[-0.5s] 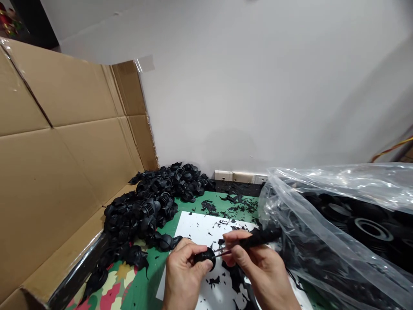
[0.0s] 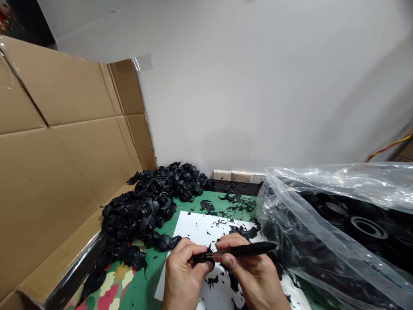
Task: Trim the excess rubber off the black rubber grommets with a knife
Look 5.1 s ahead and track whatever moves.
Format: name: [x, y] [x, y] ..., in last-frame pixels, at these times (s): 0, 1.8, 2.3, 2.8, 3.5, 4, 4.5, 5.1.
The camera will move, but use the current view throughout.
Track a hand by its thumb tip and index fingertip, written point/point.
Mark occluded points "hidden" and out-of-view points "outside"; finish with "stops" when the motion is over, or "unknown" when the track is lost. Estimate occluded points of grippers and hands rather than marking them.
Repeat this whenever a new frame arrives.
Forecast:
black-handled trimming knife: [247, 250] outside outside outside outside outside outside [321, 230]
clear plastic bag of black grommets: [343, 232] [343, 232] [343, 232] [353, 215] [388, 176] [399, 242] outside outside
left hand: [211, 262]/[211, 252] [332, 244]/[367, 237] [319, 158]/[314, 142] [294, 146]/[288, 140] [284, 88]/[276, 83] [277, 176]/[296, 149] [260, 207]/[262, 212] [219, 230]/[225, 221]
right hand: [226, 252]/[220, 248] outside outside unknown

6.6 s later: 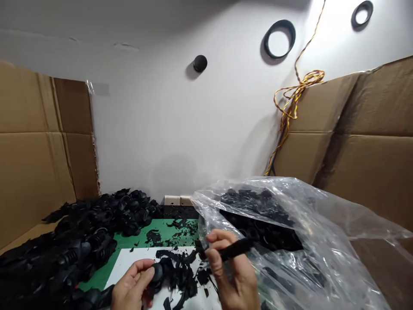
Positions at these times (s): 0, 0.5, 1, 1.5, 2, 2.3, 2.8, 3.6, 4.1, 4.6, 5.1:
black-handled trimming knife: [231, 251] [227, 263] [202, 261] [174, 279] [191, 257] [188, 276] [198, 259] [180, 274] [189, 269] [190, 269] [193, 262]
black rubber grommet: [157, 274] [154, 281] [162, 287] [162, 297] [157, 298] [159, 295] [152, 298] [160, 294] [147, 300] [139, 295] [140, 299]
left hand: [153, 266]/[149, 264] [151, 275]/[149, 274] [156, 285]/[157, 275] [162, 275]/[161, 278] [157, 286]/[156, 282] [159, 287]/[159, 282] [153, 287]/[152, 274] [165, 285]/[157, 295] [148, 288]/[149, 287] [131, 283]/[150, 282] [130, 282]/[147, 290]
right hand: [212, 251]/[208, 257] [215, 257]/[216, 279] [185, 266]/[180, 272] [170, 279]/[169, 295] [189, 258]/[188, 267] [176, 273]/[170, 277] [189, 254]/[187, 267] [168, 279]/[170, 291] [181, 264]/[177, 259] [177, 270]/[172, 270] [184, 263]/[174, 272]

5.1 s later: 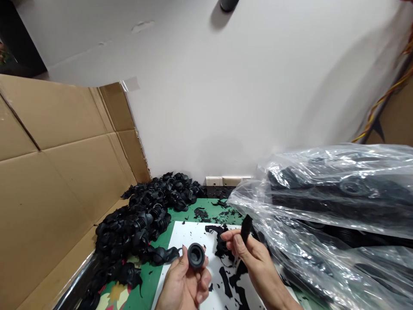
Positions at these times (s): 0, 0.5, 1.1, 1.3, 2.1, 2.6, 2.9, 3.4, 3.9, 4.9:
black-handled trimming knife: [244, 234] [231, 250] [230, 248] [235, 248] [242, 263] [250, 242] [245, 254] [242, 260] [245, 251] [255, 240]
black rubber grommet: [196, 256] [202, 258] [207, 260] [205, 260] [203, 263] [204, 265] [204, 266] [209, 273] [207, 270] [209, 274]
left hand: [185, 243]/[201, 251] [202, 259]/[202, 252] [210, 263]/[208, 252] [208, 262]/[207, 255] [208, 266]/[209, 264] [210, 268]/[209, 261] [211, 269]/[210, 263] [212, 274]/[212, 271] [211, 277]/[212, 267] [212, 279]/[213, 272]
right hand: [233, 234]/[223, 240] [215, 253]/[216, 256] [212, 256]/[219, 269] [218, 247]/[221, 255] [220, 262]/[215, 265] [230, 240]/[229, 241] [220, 257]/[220, 256] [230, 251]/[224, 258] [226, 255]/[226, 253] [234, 241]/[234, 241]

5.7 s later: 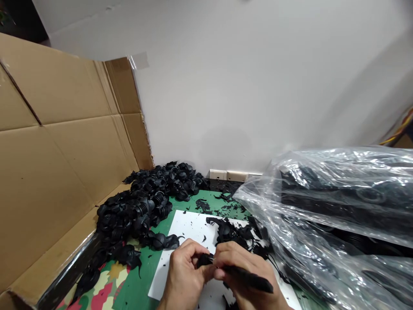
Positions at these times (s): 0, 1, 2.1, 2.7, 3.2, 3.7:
black-handled trimming knife: [245, 276] [252, 239] [225, 240] [225, 240] [254, 239] [248, 253]
black rubber grommet: [205, 261] [207, 260] [208, 250] [203, 250] [200, 250] [202, 253]
left hand: [223, 267]/[214, 262] [211, 264]/[212, 258] [218, 262]/[212, 238] [208, 253]/[206, 246] [204, 253]/[205, 247] [209, 255]/[209, 251]
right hand: [220, 269]/[215, 279] [232, 241]/[231, 241] [212, 247]/[215, 257] [211, 247]/[215, 260] [231, 243]/[225, 236] [222, 253]/[220, 250]

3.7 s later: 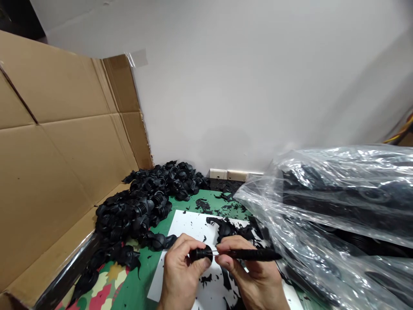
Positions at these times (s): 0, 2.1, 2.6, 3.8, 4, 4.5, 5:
black-handled trimming knife: [249, 255] hidden [302, 244] [256, 244] [253, 242] [252, 233] [245, 232]
black rubber grommet: hidden [217, 230] [215, 230] [211, 243] [210, 245] [214, 252] [205, 239]
left hand: [209, 256]/[209, 252] [215, 238]/[221, 237] [219, 237]/[211, 229] [215, 241]/[201, 238] [214, 242]/[199, 237] [214, 248]/[202, 238] [207, 235]/[200, 234]

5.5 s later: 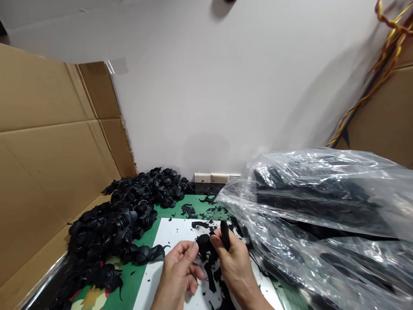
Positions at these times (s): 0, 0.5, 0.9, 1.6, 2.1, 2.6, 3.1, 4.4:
black-handled trimming knife: [225, 236] [213, 248] [229, 224] [219, 259] [227, 240] [231, 239] [218, 249] [228, 245]
black rubber grommet: [204, 245] [199, 261] [208, 299] [192, 253] [203, 257] [196, 249] [198, 258] [189, 252]
right hand: [211, 235]/[213, 246] [205, 252]/[210, 266] [218, 232]/[217, 237] [207, 261]/[199, 247] [208, 242]/[203, 245] [211, 235]/[208, 236] [204, 257]/[203, 261] [215, 240]/[211, 241]

